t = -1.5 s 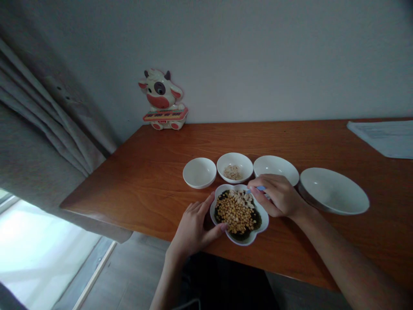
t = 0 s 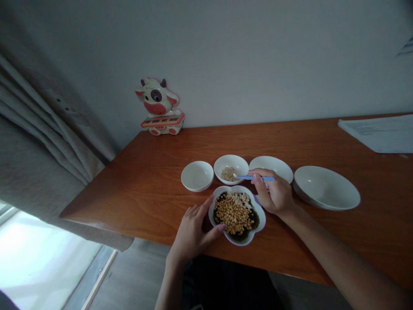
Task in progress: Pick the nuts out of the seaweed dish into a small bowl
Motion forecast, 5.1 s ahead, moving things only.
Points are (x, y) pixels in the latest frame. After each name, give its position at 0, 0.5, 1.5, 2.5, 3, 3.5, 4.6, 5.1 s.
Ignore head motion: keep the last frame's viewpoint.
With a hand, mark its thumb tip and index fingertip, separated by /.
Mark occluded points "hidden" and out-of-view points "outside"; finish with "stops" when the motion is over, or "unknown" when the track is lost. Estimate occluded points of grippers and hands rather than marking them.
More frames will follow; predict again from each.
light blue tweezers: (254, 178) (255, 182) (255, 187) (253, 184) (251, 183) (252, 182) (253, 175) (242, 188)
left hand: (224, 226)/(214, 195) (212, 213)/(215, 197) stops
right hand: (255, 177)/(247, 174) (254, 179)/(250, 186) (251, 185)/(245, 187) (251, 181)/(241, 175) (248, 182)/(239, 172) (249, 180)/(240, 173) (253, 175)/(247, 173) (241, 190)/(236, 190)

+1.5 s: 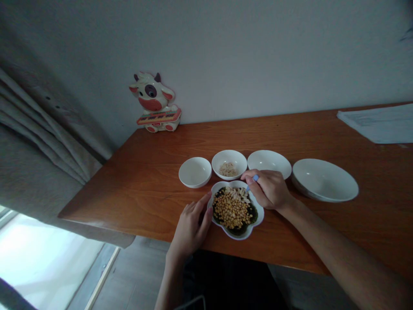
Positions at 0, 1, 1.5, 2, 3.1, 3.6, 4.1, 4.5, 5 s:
light blue tweezers: (252, 182) (250, 179) (248, 178) (250, 177) (250, 170) (240, 183) stops
right hand: (249, 179)/(243, 182) (249, 176)/(238, 170) (246, 176)/(236, 167) (246, 175)/(237, 168) (250, 170)/(244, 168) (239, 185)/(234, 185) stops

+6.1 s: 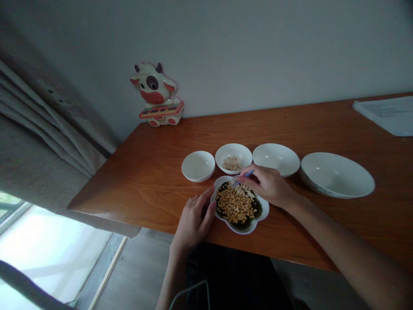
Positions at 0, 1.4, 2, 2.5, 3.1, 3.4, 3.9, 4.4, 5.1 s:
light blue tweezers: (243, 177) (246, 174) (243, 177) (241, 177) (240, 180) (242, 179) (251, 172) (251, 171) (246, 175)
right hand: (238, 179)/(240, 177) (238, 179)/(236, 177) (236, 181)/(234, 181) (235, 183)/(233, 183) (234, 185)/(231, 183) (235, 184)/(233, 183) (244, 173)/(241, 170) (242, 173)/(241, 170) (238, 178)/(238, 176)

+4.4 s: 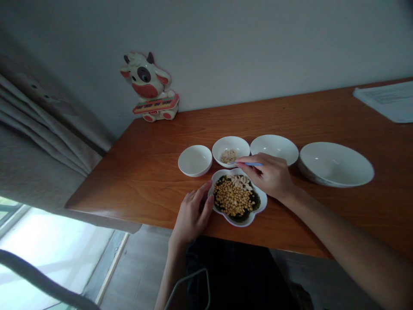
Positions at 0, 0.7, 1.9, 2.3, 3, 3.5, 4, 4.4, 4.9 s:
light blue tweezers: (248, 164) (243, 168) (239, 173) (240, 172) (247, 166) (247, 164) (245, 164) (245, 170) (245, 172)
right hand: (239, 166)/(238, 162) (236, 171)/(235, 169) (232, 176)/(230, 174) (233, 175)/(231, 174) (239, 167)/(234, 162) (239, 166)/(235, 161) (238, 166)/(235, 161) (238, 170)/(235, 165) (238, 172)/(235, 166)

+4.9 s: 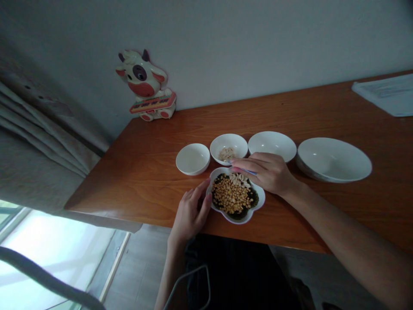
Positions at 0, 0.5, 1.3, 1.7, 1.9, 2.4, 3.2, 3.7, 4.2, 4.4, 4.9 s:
light blue tweezers: (243, 170) (244, 161) (250, 161) (245, 164) stops
right hand: (236, 170)/(232, 164) (234, 166)/(229, 157) (242, 161)/(239, 161) (239, 165)/(237, 166) (238, 165)/(237, 168) (237, 166)/(238, 168) (236, 167)/(234, 166) (238, 165)/(244, 172) (238, 164)/(246, 174) stops

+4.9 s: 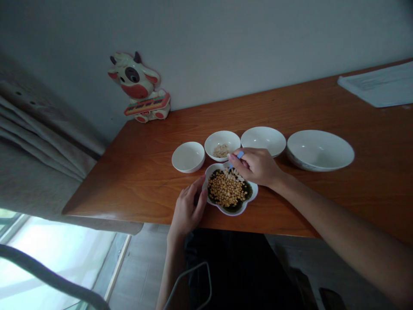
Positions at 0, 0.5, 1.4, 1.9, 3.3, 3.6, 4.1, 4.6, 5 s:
light blue tweezers: (236, 159) (235, 160) (234, 160) (234, 160) (235, 162) (241, 156) (241, 157) (241, 155) (244, 153)
right hand: (230, 158)/(240, 168) (230, 159)/(238, 168) (229, 160)/(232, 165) (229, 160)/(229, 163) (229, 163)/(234, 168) (234, 154)/(243, 166) (234, 153)/(241, 163) (235, 152)/(233, 154) (238, 149)/(238, 155)

